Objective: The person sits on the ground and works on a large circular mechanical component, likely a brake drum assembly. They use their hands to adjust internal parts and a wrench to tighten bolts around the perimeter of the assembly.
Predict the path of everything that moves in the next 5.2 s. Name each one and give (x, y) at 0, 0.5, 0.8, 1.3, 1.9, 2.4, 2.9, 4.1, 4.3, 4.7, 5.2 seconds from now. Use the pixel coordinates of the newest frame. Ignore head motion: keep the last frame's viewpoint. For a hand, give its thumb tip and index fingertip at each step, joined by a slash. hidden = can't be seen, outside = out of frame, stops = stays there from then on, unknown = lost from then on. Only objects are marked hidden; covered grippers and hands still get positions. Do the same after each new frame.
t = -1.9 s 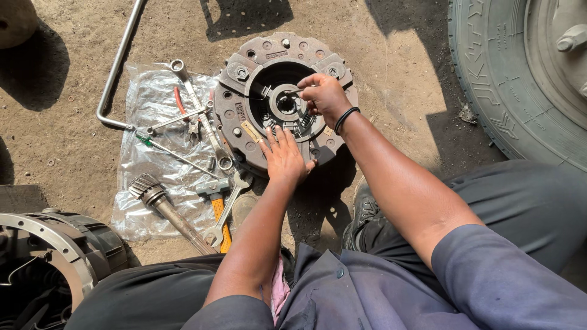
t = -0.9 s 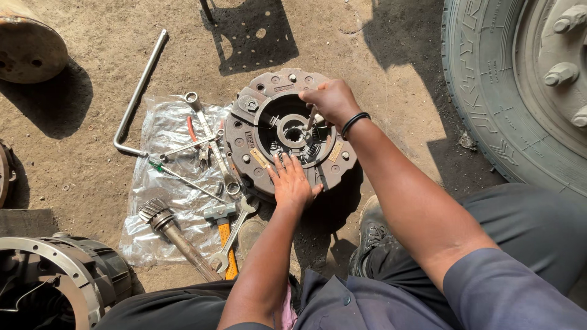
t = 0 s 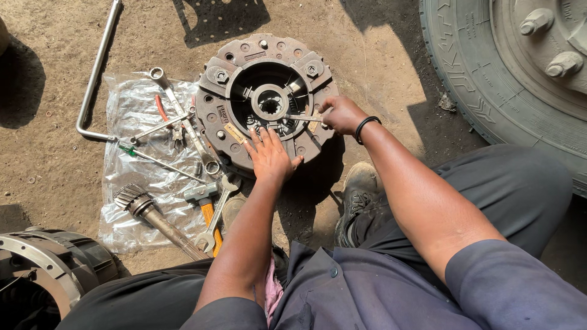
silver double-ended ring spanner: (314, 118) (316, 119) (318, 118) (296, 107) (282, 76) (281, 67) (285, 74) (312, 130) (312, 131) (314, 131) outside
right hand: (321, 120)/(320, 117) (325, 122)/(329, 121) (322, 121)/(327, 118) (303, 109)/(304, 106) (279, 56)/(287, 64) (280, 42)/(285, 46) (286, 54)/(290, 63) (317, 139)/(325, 142) (316, 141)/(324, 144) (318, 140)/(324, 138) outside

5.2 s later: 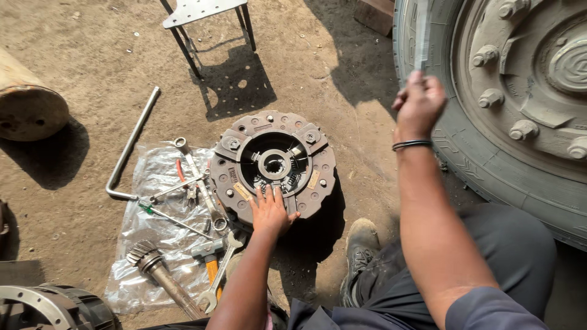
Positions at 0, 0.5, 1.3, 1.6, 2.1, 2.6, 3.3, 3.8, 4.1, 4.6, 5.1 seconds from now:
silver double-ended ring spanner: (421, 50) (308, 146) (293, 177) (291, 179) (289, 177) (288, 176) (330, 122) (295, 182) (295, 185) (298, 189) (302, 177)
left hand: (299, 213)/(275, 186) (300, 215)/(272, 189) (299, 213)/(278, 188) (296, 214)/(277, 189) (294, 212)/(275, 189) (294, 210)/(275, 190) (295, 211)/(275, 186) (295, 212)/(277, 185) (293, 213)/(277, 186) (292, 211)/(279, 189) (292, 219)/(282, 213)
right hand: (417, 73)/(409, 84) (324, 174)/(329, 180) (306, 199)/(312, 196) (302, 200)/(307, 195) (301, 199)/(306, 195) (299, 198)/(305, 195) (332, 151)/(334, 158) (308, 194)/(313, 192) (306, 206)/(313, 201) (309, 211)/(316, 202) (308, 191)/(312, 188)

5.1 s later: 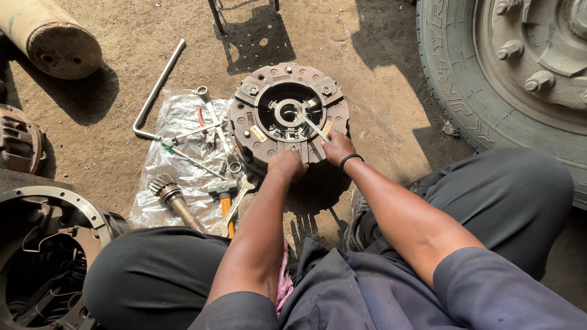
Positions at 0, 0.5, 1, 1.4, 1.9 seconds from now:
silver double-ended ring spanner: (317, 129) (316, 131) (294, 142) (276, 130) (275, 117)
left hand: (304, 167)/(295, 163) (287, 156)/(275, 151) (242, 143)/(226, 137) (241, 144)/(231, 140) (242, 140)/(232, 139)
right hand: (322, 143)/(326, 141) (322, 146)/(324, 149) (305, 144)/(306, 144) (276, 125)/(289, 133) (268, 115)/(278, 117)

